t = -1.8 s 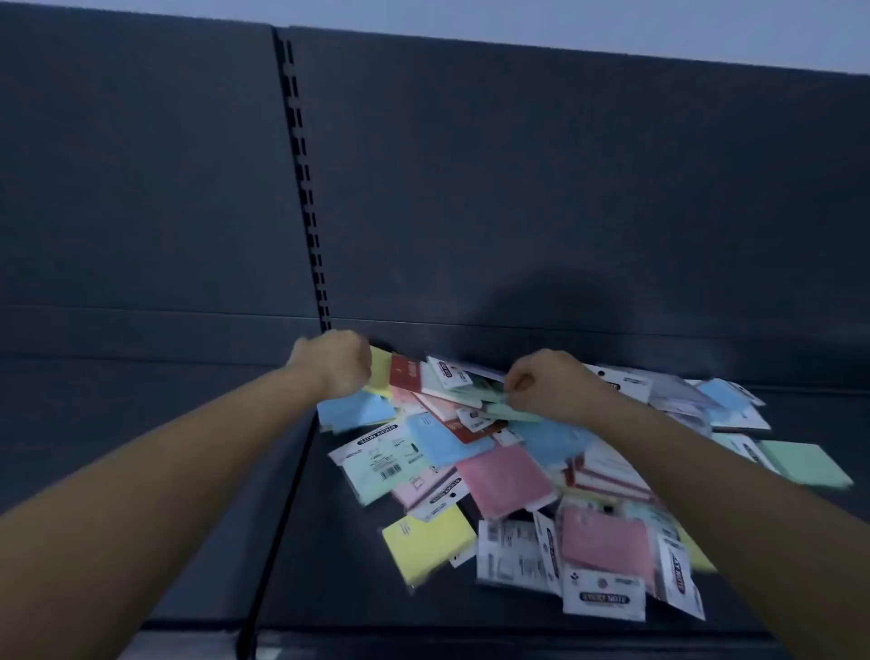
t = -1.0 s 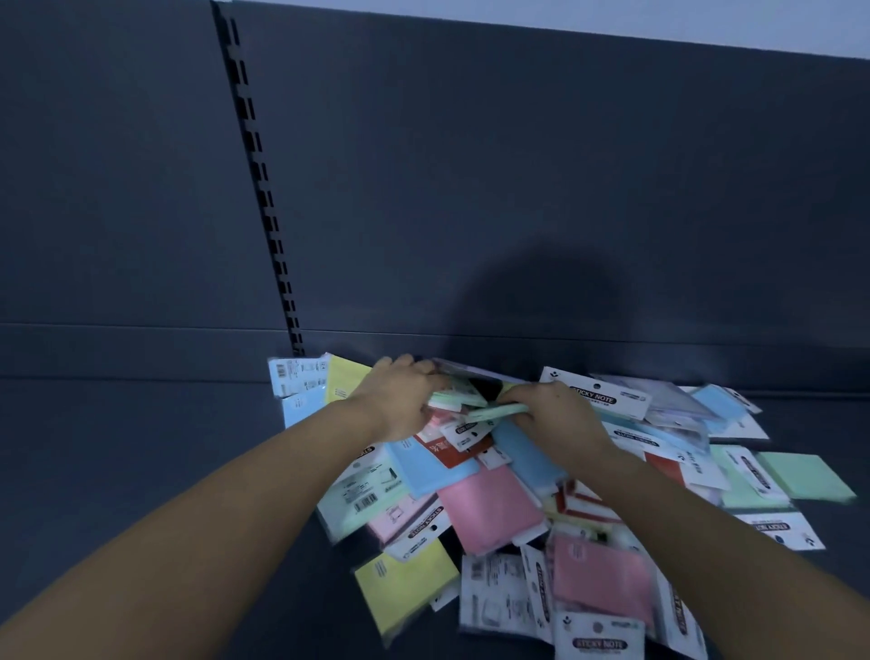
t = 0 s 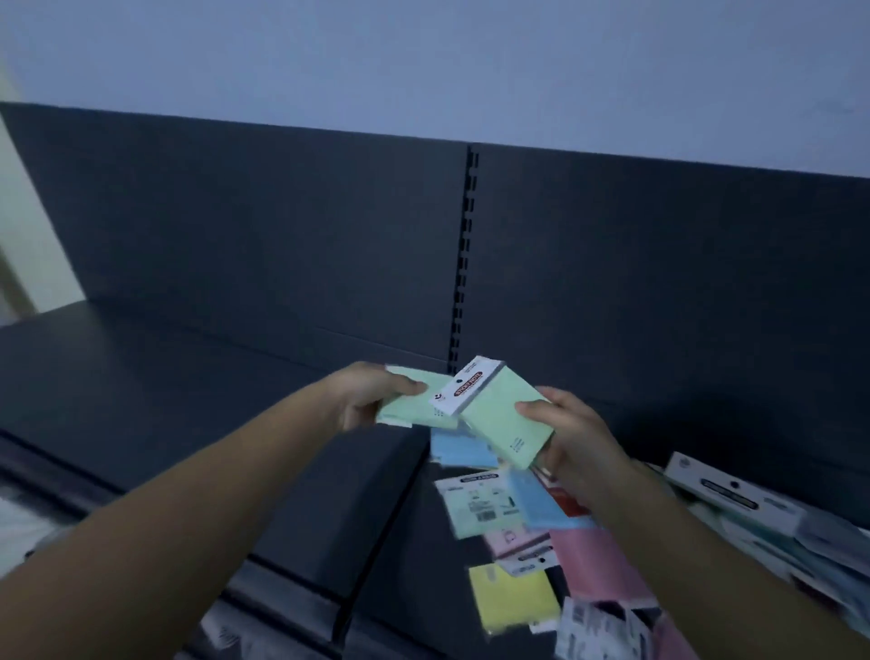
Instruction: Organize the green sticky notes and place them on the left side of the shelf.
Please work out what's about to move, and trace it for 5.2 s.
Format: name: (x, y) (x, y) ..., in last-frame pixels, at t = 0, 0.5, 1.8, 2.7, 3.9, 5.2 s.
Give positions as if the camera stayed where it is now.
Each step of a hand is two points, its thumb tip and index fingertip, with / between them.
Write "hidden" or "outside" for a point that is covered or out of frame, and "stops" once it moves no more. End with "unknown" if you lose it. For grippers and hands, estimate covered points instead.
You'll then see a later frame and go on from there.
green sticky note pack: (415, 400) (66, 394) (19, 313) (82, 313) hidden hidden
green sticky note pack: (499, 411) (182, 401) (79, 316) hidden hidden hidden
blue sticky note pack: (541, 501) (541, 501) (541, 501) (541, 501) (541, 501) (558, 521)
blue sticky note pack: (659, 535) (659, 535) (659, 535) (659, 535) (659, 535) (652, 517)
left hand: (422, 397)/(423, 391) (54, 389)/(42, 391) (12, 313)/outside (62, 301)/(72, 310) (330, 497)/(322, 509) (567, 529)/(555, 481)
right hand: (513, 406)/(519, 394) (199, 395)/(204, 387) (92, 316)/(95, 311) (87, 310)/(111, 320) outside (676, 525)/(704, 524)

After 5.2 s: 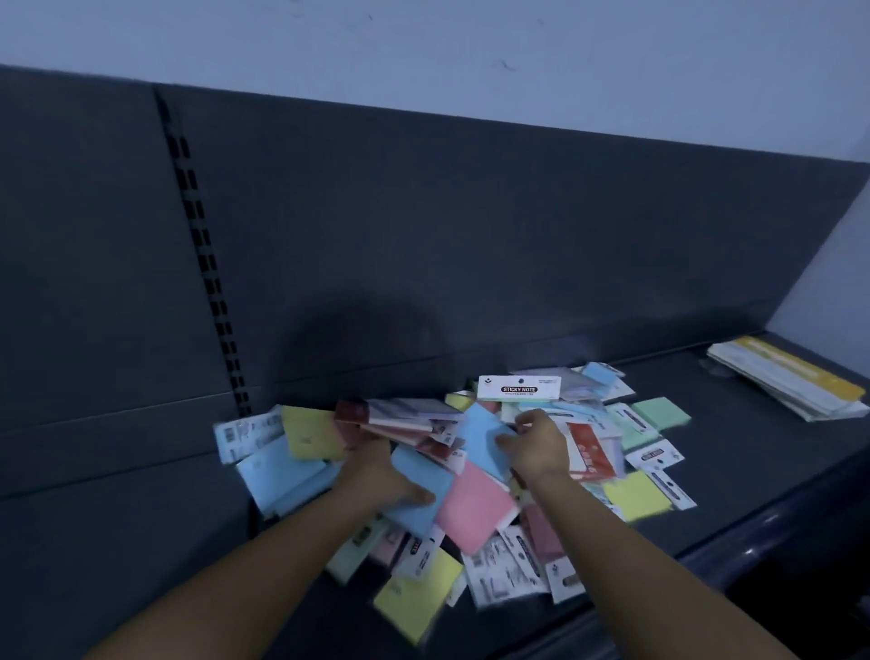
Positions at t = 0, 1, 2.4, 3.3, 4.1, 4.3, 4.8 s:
blue sticky note pack: (420, 490) (39, 597) hidden outside outside stops
blue sticky note pack: (483, 438) (253, 469) outside outside outside stops
left hand: (434, 494)/(401, 455) (32, 563)/(46, 562) unknown
right hand: (501, 435)/(514, 422) (273, 478)/(256, 457) outside outside outside outside outside

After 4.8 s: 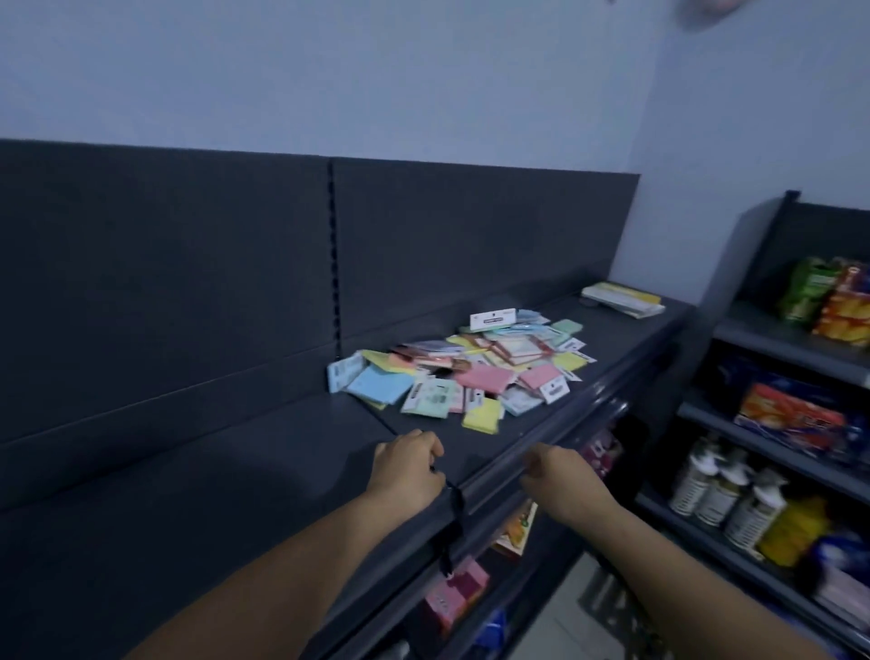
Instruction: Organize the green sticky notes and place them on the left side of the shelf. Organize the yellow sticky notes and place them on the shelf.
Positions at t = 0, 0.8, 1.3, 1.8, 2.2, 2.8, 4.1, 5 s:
yellow sticky note pack: (389, 362) (389, 362) (387, 360) (344, 405) (202, 520) outside outside hidden
yellow sticky note pack: (483, 416) (475, 420) (478, 415) (419, 402) (271, 511) outside outside outside
left hand: (438, 462)/(441, 444) (398, 373)/(392, 381) (371, 365)/(372, 363) (315, 431)/(322, 413) (162, 562)/(178, 541) outside outside (153, 497)/(159, 481)
right hand: (526, 474)/(527, 470) (473, 417)/(478, 400) (473, 413)/(474, 376) (423, 385)/(422, 376) (267, 484)/(266, 483) outside outside (220, 489)/(220, 479)

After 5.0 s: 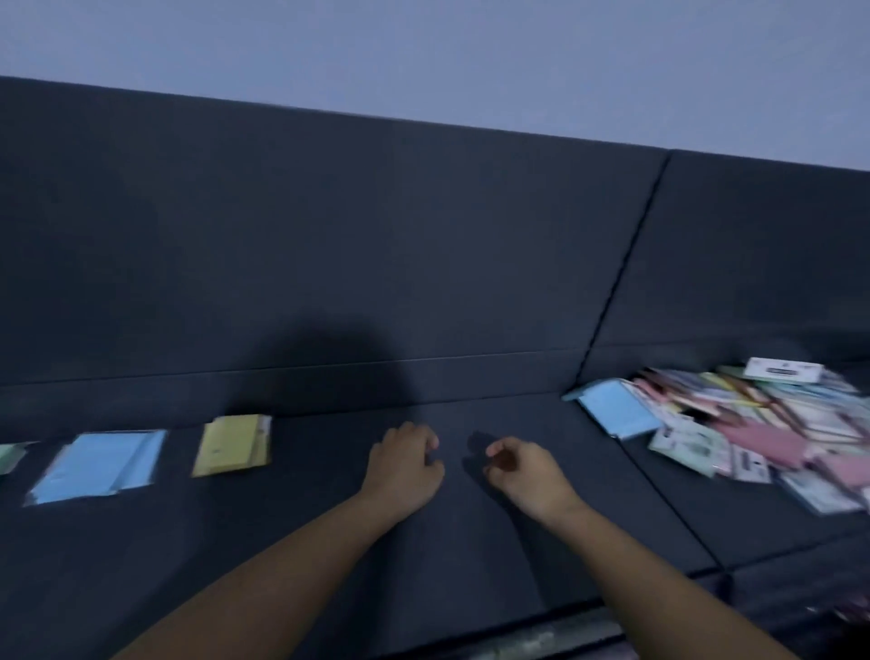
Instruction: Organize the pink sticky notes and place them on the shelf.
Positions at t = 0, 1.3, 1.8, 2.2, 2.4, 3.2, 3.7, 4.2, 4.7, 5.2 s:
green sticky note pack: (691, 445) hidden (831, 414) (860, 406) (846, 407) (772, 392) (606, 540) (463, 517) (381, 479) (88, 512)
green sticky note pack: outside outside outside outside (861, 403) (789, 374) (624, 507) (470, 479) (385, 449) (97, 481)
left hand: (435, 451)/(438, 437) (726, 418)/(728, 417) (804, 390)/(812, 382) (827, 384)/(838, 379) (819, 383)/(826, 378) (770, 411)/(773, 389) (621, 538)/(618, 512) (475, 482)/(464, 467) (366, 442)/(357, 442) (32, 499)/(22, 485)
right hand: (485, 466)/(483, 455) (849, 447)/(848, 444) outside outside outside/(850, 383) (794, 356)/(783, 357) (632, 499)/(644, 505) (479, 468)/(473, 482) (385, 435)/(379, 442) (119, 457)/(122, 446)

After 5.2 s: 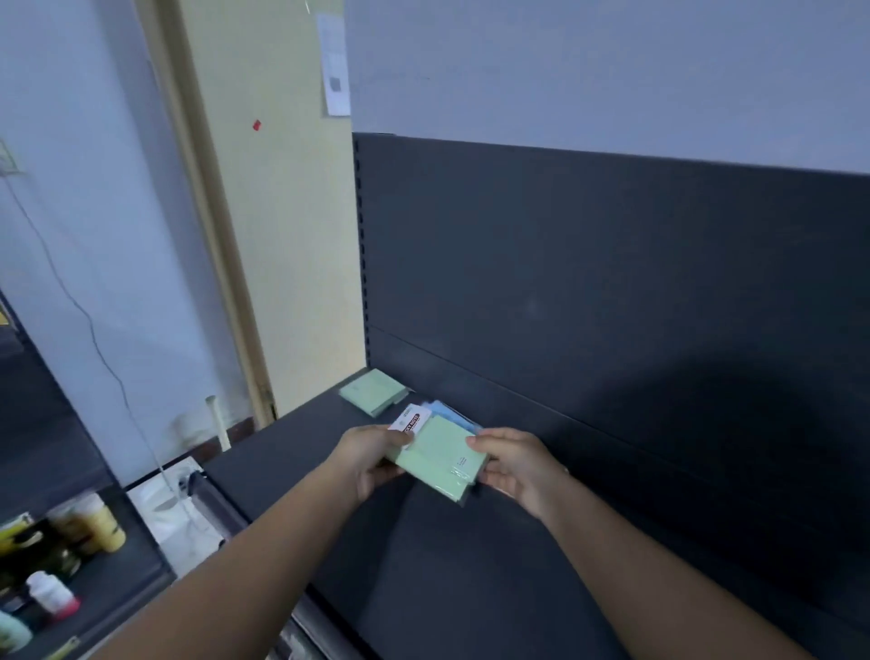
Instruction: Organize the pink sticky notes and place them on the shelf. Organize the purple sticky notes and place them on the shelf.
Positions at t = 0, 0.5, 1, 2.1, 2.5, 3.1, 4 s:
green sticky note pack: (432, 471) (369, 400) (375, 406) hidden hidden hidden hidden
green sticky note pack: (444, 450) (382, 378) (387, 383) hidden hidden hidden (382, 390)
left hand: (412, 441)/(411, 427) (364, 371)/(355, 357) (370, 362)/(361, 347) unknown
right hand: (466, 445)/(469, 436) (401, 387)/(410, 376) (409, 383)/(421, 372) unknown

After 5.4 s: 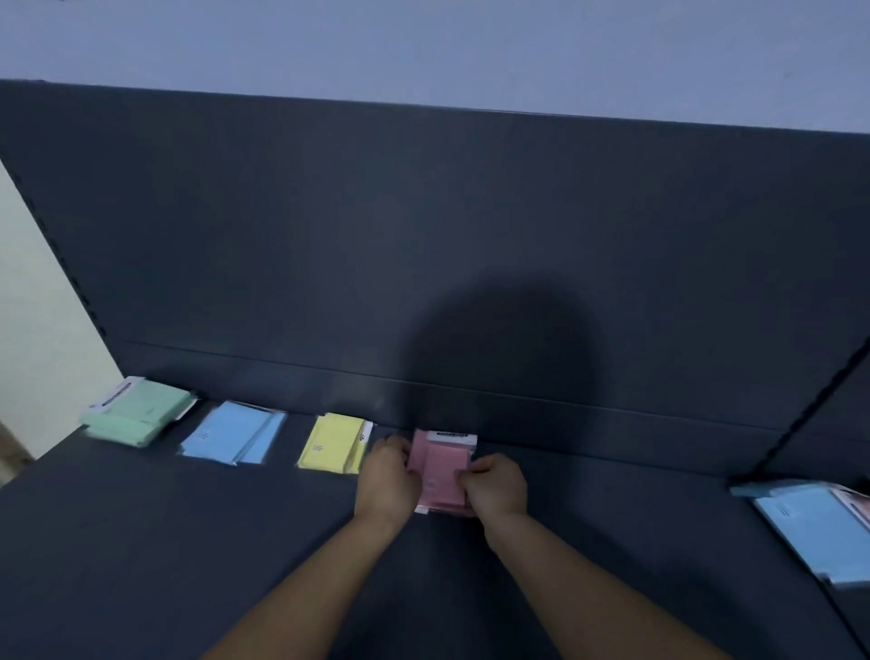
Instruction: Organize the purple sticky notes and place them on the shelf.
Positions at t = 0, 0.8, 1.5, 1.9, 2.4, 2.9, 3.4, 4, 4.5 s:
left hand: (400, 473)/(412, 456) (741, 540)/(733, 472) outside outside outside outside outside outside outside
right hand: (461, 471)/(465, 472) (869, 600)/(858, 587) outside outside outside outside outside outside outside

